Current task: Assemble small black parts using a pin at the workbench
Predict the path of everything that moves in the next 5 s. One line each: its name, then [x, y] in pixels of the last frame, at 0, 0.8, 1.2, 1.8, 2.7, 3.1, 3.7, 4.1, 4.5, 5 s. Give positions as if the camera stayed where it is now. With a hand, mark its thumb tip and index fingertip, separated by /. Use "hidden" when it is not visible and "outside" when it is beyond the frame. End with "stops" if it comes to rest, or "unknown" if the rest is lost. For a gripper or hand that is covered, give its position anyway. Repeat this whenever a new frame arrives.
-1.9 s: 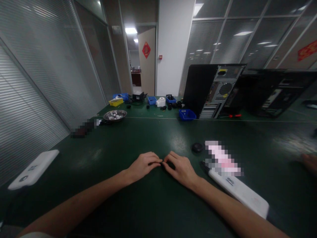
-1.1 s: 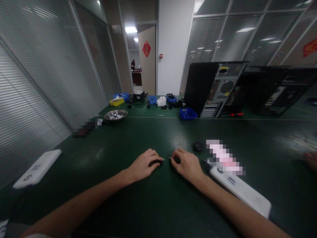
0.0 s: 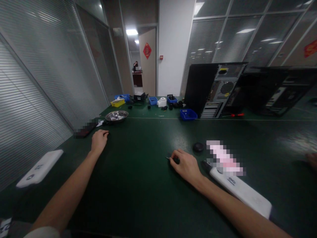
black-handled metal pin: [174, 159] [174, 160] [174, 160] [174, 160] [172, 162] [170, 163] [170, 164] [173, 160] stops
small black plastic part: [105, 134] hidden hidden [106, 135] [155, 158] [154, 160] [155, 162] [156, 163] [157, 162] [127, 136]
left hand: [108, 133]/[109, 132] [108, 135]/[110, 133] [108, 134]/[109, 133] [108, 135]/[108, 134] [158, 161]/[160, 158] [159, 163]/[162, 162] [160, 165]/[164, 164] [161, 165]/[168, 158] [161, 165]/[167, 161] [128, 138]/[131, 136]
right hand: [172, 159]/[173, 160] [172, 159]/[173, 160] [172, 159]/[173, 160] [172, 159]/[173, 160] [168, 161]/[168, 162] [167, 163]/[167, 164] [166, 163]/[166, 164] [168, 159]/[169, 161] [171, 158]/[172, 160] [171, 159]/[172, 160]

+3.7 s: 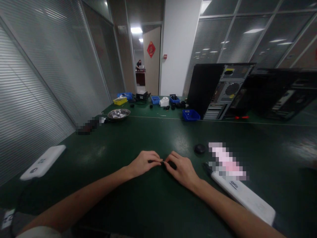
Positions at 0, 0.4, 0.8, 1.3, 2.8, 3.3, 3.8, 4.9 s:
small black plastic part: [156, 161] [157, 162] [158, 161] [128, 135] [111, 132] [139, 142] [156, 160] [155, 161]
left hand: [161, 165]/[165, 164] [161, 165]/[169, 158] [162, 165]/[168, 161] [129, 137]/[132, 134] [112, 133]/[113, 132] [140, 144]/[141, 143] [157, 162]/[162, 159] [160, 163]/[168, 157]
right hand: [167, 163]/[166, 165] [169, 159]/[169, 161] [172, 159]/[173, 161] [172, 159]/[173, 161] [171, 160]/[172, 161] [170, 161]/[170, 161] stops

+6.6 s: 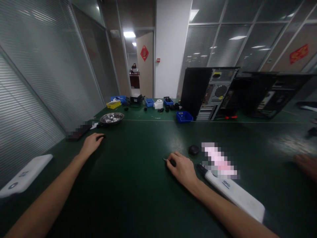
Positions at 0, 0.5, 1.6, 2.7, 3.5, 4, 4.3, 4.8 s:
black-handled metal pin: [171, 162] [171, 162] [171, 162] [169, 165] [167, 168] [168, 163] [169, 163] [170, 162]
small black plastic part: [101, 137] [96, 136] [97, 137] [154, 162] [152, 165] [153, 164] [152, 166] [155, 164]
left hand: [103, 138]/[105, 135] [97, 137]/[99, 135] [98, 138]/[98, 138] [155, 165]/[159, 162] [158, 167]/[161, 167] [157, 166]/[164, 160] [157, 166]/[166, 159] [158, 166]/[164, 163]
right hand: [168, 160]/[169, 162] [168, 161]/[168, 163] [168, 161]/[168, 163] [166, 164]/[166, 166] [163, 166]/[163, 167] [164, 162]/[164, 163] [166, 162]/[167, 163] [168, 161]/[170, 162]

